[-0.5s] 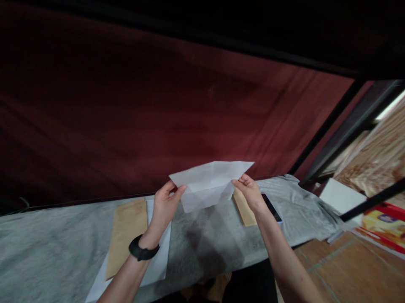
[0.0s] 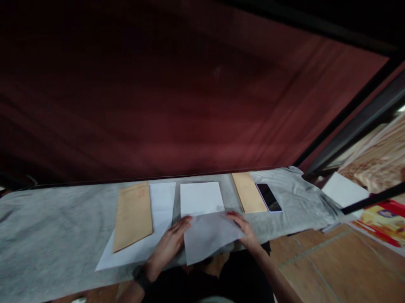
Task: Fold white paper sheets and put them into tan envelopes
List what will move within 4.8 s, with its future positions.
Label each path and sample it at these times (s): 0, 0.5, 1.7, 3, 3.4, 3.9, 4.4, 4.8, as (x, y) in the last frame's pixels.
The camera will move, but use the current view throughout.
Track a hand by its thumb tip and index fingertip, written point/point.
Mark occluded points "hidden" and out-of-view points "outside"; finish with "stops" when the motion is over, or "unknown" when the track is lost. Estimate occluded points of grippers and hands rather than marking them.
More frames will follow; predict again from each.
white paper sheet: (206, 219) (202, 226) (204, 220) (203, 203) stops
left hand: (180, 235)/(194, 226) (173, 259)/(201, 242) (205, 229)/(211, 217) (185, 209)/(183, 216) (185, 207)/(183, 214) (186, 208)/(183, 213) (186, 208)/(183, 211) (187, 207)/(185, 204)
right hand: (232, 229)/(226, 219) (235, 255)/(219, 240) (232, 246)/(223, 235) (223, 200)/(224, 203) (221, 197)/(224, 201) (222, 200)/(223, 197) (203, 211)/(206, 199) (203, 212)/(206, 199)

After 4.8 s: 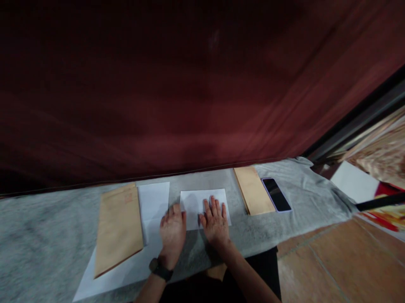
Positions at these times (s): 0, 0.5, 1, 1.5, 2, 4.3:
white paper sheet: (204, 209) (204, 206) (204, 207) (204, 208) (203, 210) (214, 225)
left hand: (184, 212)/(181, 208) (201, 211)/(200, 197) (199, 211)/(198, 197) (198, 211)/(196, 197) (204, 225)/(204, 210) (194, 244)/(210, 229)
right hand: (202, 216)/(205, 201) (207, 214)/(208, 200) (209, 207)/(212, 194) (211, 207)/(215, 194) (218, 210)/(225, 196) unknown

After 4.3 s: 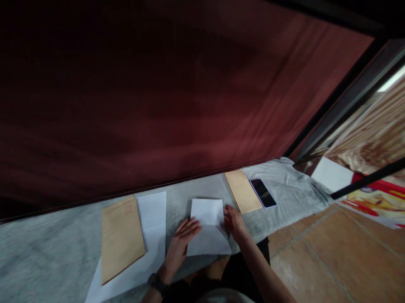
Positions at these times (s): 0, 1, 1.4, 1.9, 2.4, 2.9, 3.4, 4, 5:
white paper sheet: (208, 226) (209, 226) (210, 223) (211, 226) (210, 225) (210, 224) (210, 224) (208, 214) (208, 215)
left hand: (191, 244)/(205, 229) (189, 254)/(207, 237) (195, 249)/(206, 236) (216, 227)/(221, 216) (193, 249)/(202, 235) (188, 247)/(201, 240) (189, 246)/(201, 239) (195, 226)/(196, 223) (194, 220)/(193, 222)

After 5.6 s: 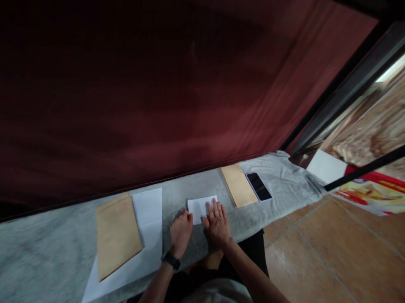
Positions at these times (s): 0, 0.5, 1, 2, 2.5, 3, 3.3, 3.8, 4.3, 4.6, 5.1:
white paper sheet: (203, 210) (203, 209) (204, 210) (208, 208) (202, 205) (202, 210) (200, 213) (198, 210) (195, 212) stops
left hand: (189, 216)/(189, 217) (189, 214)/(189, 216) (189, 213)/(190, 217) (190, 217)/(195, 204) (190, 210)/(196, 207) (191, 206)/(190, 205) (194, 215)/(194, 212) (190, 213)/(185, 205) (184, 216)/(179, 202) (200, 216)/(198, 205) (193, 219)/(187, 206)
right hand: (205, 218)/(208, 204) (203, 223)/(203, 208) (195, 226)/(199, 209) (204, 219)/(199, 207) (204, 215)/(196, 205) (211, 202)/(206, 203) (212, 205)/(211, 203) (212, 210)/(212, 211) (202, 218)/(201, 206) (203, 218)/(201, 205) (208, 212)/(207, 200)

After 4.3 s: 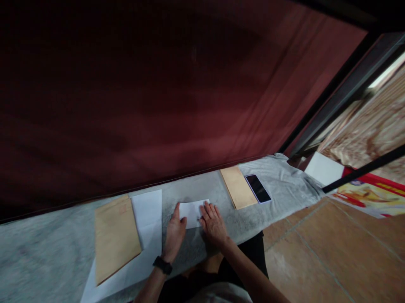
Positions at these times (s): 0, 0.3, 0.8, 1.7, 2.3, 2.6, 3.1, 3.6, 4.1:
white paper sheet: (195, 214) (194, 214) (195, 214) (195, 213) (195, 215) (195, 214) (195, 214) (195, 214) (199, 207)
left hand: (183, 218)/(179, 204) (199, 218)/(198, 207) (193, 221)/(187, 208) (197, 221)/(196, 207) (202, 223)/(200, 208) (202, 222)/(202, 209) (199, 225)/(195, 210) (200, 225)/(194, 211) (180, 217)/(188, 215)
right hand: (202, 220)/(200, 208) (202, 221)/(201, 207) (208, 214)/(207, 202) (205, 220)/(205, 205) (209, 221)/(208, 208) (212, 222)/(210, 210) (210, 215)/(210, 204) (209, 212)/(206, 206) (209, 222)/(202, 218)

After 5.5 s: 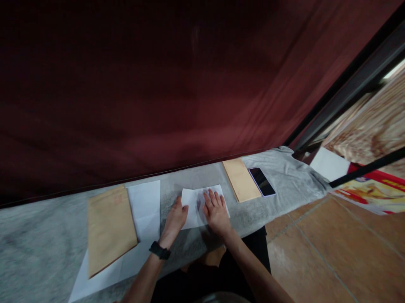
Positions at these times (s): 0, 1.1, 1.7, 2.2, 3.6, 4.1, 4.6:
white paper sheet: (203, 206) (201, 205) (201, 207) (199, 208) (200, 207) (200, 213) (194, 211)
right hand: (206, 207)/(205, 195) (211, 200)/(215, 188) (210, 209)/(214, 195) (212, 210)/(216, 196) (204, 235)/(200, 219) (206, 236)/(201, 220) (213, 237)/(198, 223)

